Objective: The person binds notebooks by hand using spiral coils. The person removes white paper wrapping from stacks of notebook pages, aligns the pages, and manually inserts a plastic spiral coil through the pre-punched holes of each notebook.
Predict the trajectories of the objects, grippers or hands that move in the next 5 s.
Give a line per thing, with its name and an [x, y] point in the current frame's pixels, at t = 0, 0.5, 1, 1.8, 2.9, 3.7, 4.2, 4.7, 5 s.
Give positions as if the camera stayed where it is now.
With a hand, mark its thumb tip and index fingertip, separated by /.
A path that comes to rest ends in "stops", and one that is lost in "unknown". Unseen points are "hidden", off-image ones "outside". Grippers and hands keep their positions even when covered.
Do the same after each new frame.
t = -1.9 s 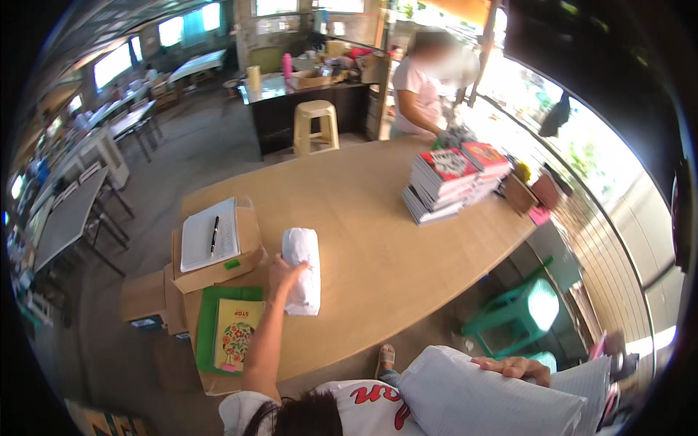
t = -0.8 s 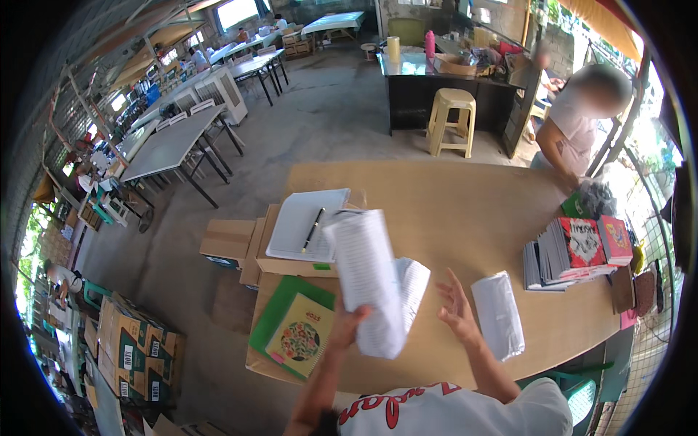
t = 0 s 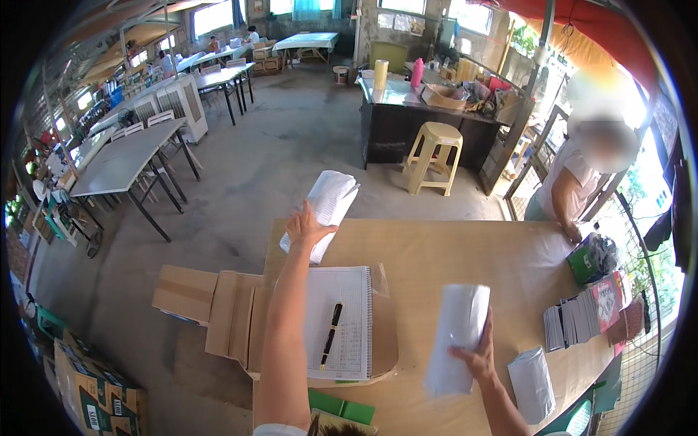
white paper-wrapped bundle: [323, 213] [334, 245] [334, 252] stops
white paper-wrapped bundle: [458, 339] [400, 234] [377, 261] stops
white paper-wrapped bundle: [532, 385] [532, 385] [532, 385] [532, 385] [532, 385] [532, 385] [525, 387] [572, 378] [591, 375]
small cardboard box: [338, 327] [338, 327] [338, 327] [335, 374] [328, 373] [341, 365] stops
open white spiral notebook: [333, 323] [333, 323] [333, 323] [335, 381] [322, 385] [332, 368] stops
black and gold pen: [332, 332] [332, 332] [332, 332] [347, 391] [342, 368] [343, 356] stops
left hand: [333, 230]/[305, 201] [351, 261]/[317, 230] [265, 299]/[249, 300] [279, 378]/[265, 375] [345, 418]/[333, 411] outside/[403, 423] [521, 369]/[512, 364] [580, 367]/[579, 363] [572, 316]/[560, 304]
right hand: [449, 352]/[488, 307] [391, 230]/[425, 219] [399, 327]/[412, 315] [371, 372]/[383, 362] [320, 331]/[313, 320] [479, 393]/[505, 358] [526, 413]/[548, 376] [573, 399]/[589, 371] [594, 374]/[615, 339]

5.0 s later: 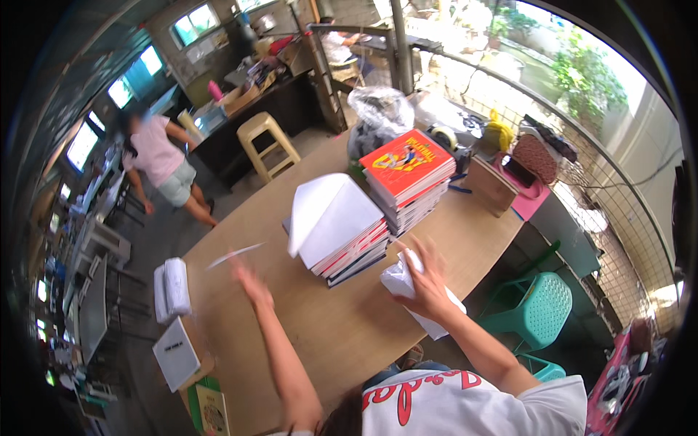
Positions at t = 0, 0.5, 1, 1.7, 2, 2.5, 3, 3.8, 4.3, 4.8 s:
small white paper sheet: [234, 255] [238, 316] [257, 300] [296, 376] [279, 390] hidden hidden hidden hidden hidden
blue-handled scissors: hidden hidden hidden [480, 121] [480, 121] [480, 121] [480, 121] [466, 126] [488, 133] [455, 137]
flat clear plastic bag: [442, 114] [442, 114] [442, 114] [442, 114] [442, 114] [442, 114] [442, 114] [442, 114] [464, 111] [443, 113]
left hand: [278, 258]/[261, 254] [232, 300]/[204, 318] [252, 298]/[222, 306] [296, 383]/[285, 407] [272, 403]/[253, 406] [359, 213]/[340, 198] [370, 231]/[356, 199] [361, 237]/[346, 224] [367, 228]/[351, 217] [357, 242]/[338, 234]
right hand: [396, 302]/[402, 246] [315, 249]/[305, 219] [358, 269]/[346, 230] [361, 261]/[339, 230] [365, 252]/[346, 226] [375, 243]/[364, 213] [376, 235]/[371, 192] [460, 139]/[466, 117] [487, 134]/[490, 130] [454, 145]/[452, 125]

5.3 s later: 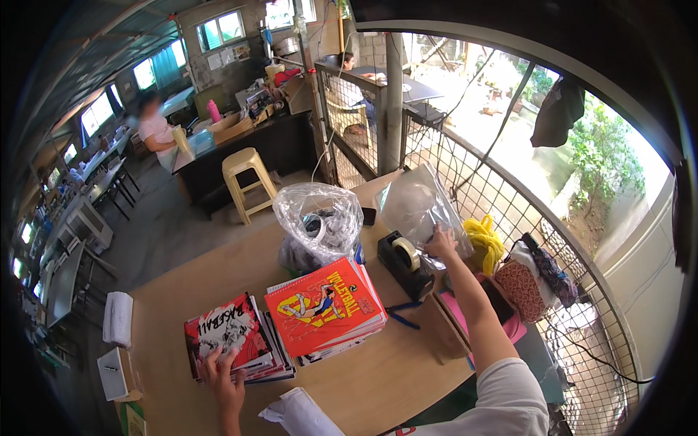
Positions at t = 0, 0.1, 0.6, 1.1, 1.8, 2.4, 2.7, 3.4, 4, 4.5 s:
white paper-wrapped bundle: [303, 416] [303, 416] [303, 416] [303, 416] [310, 422] [302, 416] [319, 413] [340, 403] [344, 399] [342, 408]
flat clear plastic bag: [421, 207] [427, 214] [430, 220] stops
large torn white wrapping paper: hidden hidden hidden hidden hidden hidden hidden [299, 398] [296, 402] [317, 401]
left hand: [246, 370]/[233, 353] [247, 370]/[235, 351] [247, 365]/[237, 356] [258, 412]/[240, 400] [284, 413]/[279, 413] [284, 413]/[274, 412] [287, 414]/[298, 414] [289, 394]/[280, 383] [296, 390]/[296, 387] [332, 406]/[323, 393]
right hand: [424, 248]/[440, 221] [430, 246]/[449, 221] [356, 323]/[351, 285] [288, 403]/[287, 367] outside/[336, 401] outside/[307, 403] [322, 434]/[327, 386] [324, 401]/[326, 380] [346, 419]/[350, 367] [358, 394]/[353, 388]

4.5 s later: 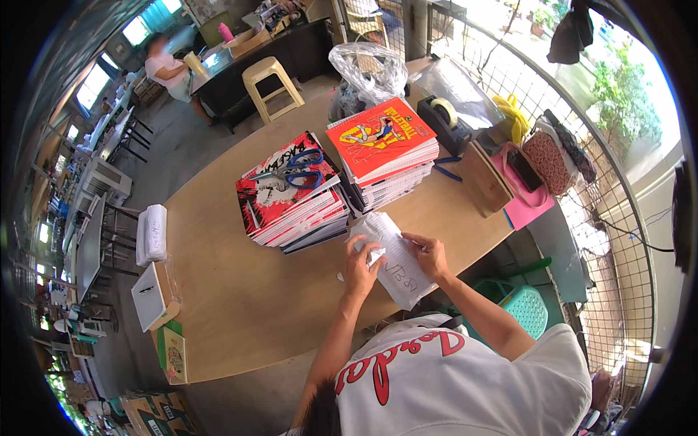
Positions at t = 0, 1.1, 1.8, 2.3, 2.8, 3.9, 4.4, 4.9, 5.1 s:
white paper-wrapped bundle: [395, 259] [405, 264] [399, 257] [395, 255] [398, 254] [420, 245] [417, 244] [422, 228] [421, 226]
large torn white wrapping paper: [370, 254] [392, 300] [381, 298] [356, 295] [367, 273] [367, 282] [357, 296] [335, 304] [333, 290]
left hand: [385, 259]/[376, 243] [403, 309]/[401, 302] [389, 288]/[371, 281] [372, 274]/[365, 268] [374, 260]/[359, 259] [388, 288]/[397, 280] [376, 301]/[381, 296] [338, 321]/[330, 317] [328, 300]/[319, 304]
right hand: [409, 243]/[403, 237] [433, 262]/[428, 249] [392, 247]/[430, 220] [380, 263]/[425, 227] [387, 269]/[428, 228] [413, 237]/[458, 223] [415, 233]/[453, 221] [422, 219]/[448, 209] [394, 259]/[426, 220]

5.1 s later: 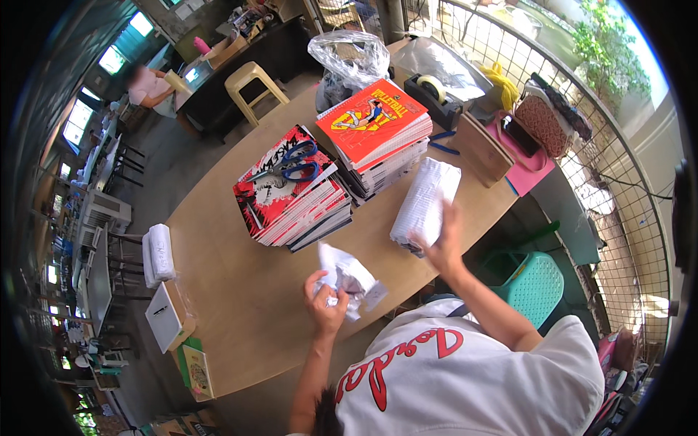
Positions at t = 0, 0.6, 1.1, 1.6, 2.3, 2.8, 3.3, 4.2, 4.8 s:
white paper-wrapped bundle: [426, 206] [426, 206] [426, 206] [426, 206] [426, 206] [426, 206] [426, 206] [428, 230] [425, 227]
large torn white wrapping paper: [348, 280] [403, 235] [467, 131] [382, 46] [340, 81] hidden hidden hidden hidden
tiny white paper scrap: [353, 261] [353, 261] [353, 261] [353, 261] [353, 261] [343, 267] [342, 45] hidden hidden
left hand: [344, 291]/[336, 296] [443, 275]/[423, 224] [483, 125]/[479, 126] [373, 42]/[346, 37] [347, 74]/[320, 46] [351, 263]/[349, 260] [352, 56]/[347, 52] [381, 253]/[376, 250] [377, 234]/[373, 238]
right hand: [406, 240]/[433, 197] [417, 212]/[401, 213] [480, 124]/[450, 99] [393, 27]/[383, 30] [353, 88]/[332, 78] [453, 112]/[448, 107] [473, 163]/[469, 157] [455, 232]/[462, 190] [375, 230]/[371, 224]

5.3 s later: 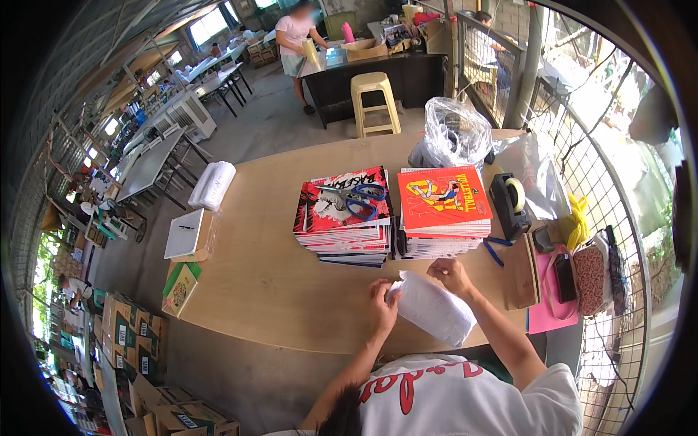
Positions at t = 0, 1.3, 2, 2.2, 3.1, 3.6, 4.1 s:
white paper-wrapped bundle: [434, 308] [434, 305] [446, 307] [453, 307] [461, 304] stops
torn white wrapping paper strip: hidden [388, 310] [418, 298] [417, 306] [438, 304] stops
left hand: [401, 291]/[393, 290] [390, 317]/[380, 309] [418, 299]/[416, 300] [409, 304]/[406, 290] [447, 311]/[451, 290] stops
right hand: [435, 272]/[433, 271] [425, 325]/[443, 272] [448, 312]/[463, 284] [455, 309]/[481, 281] [442, 340]/[490, 299] [454, 312]/[465, 298] [443, 345]/[486, 306]

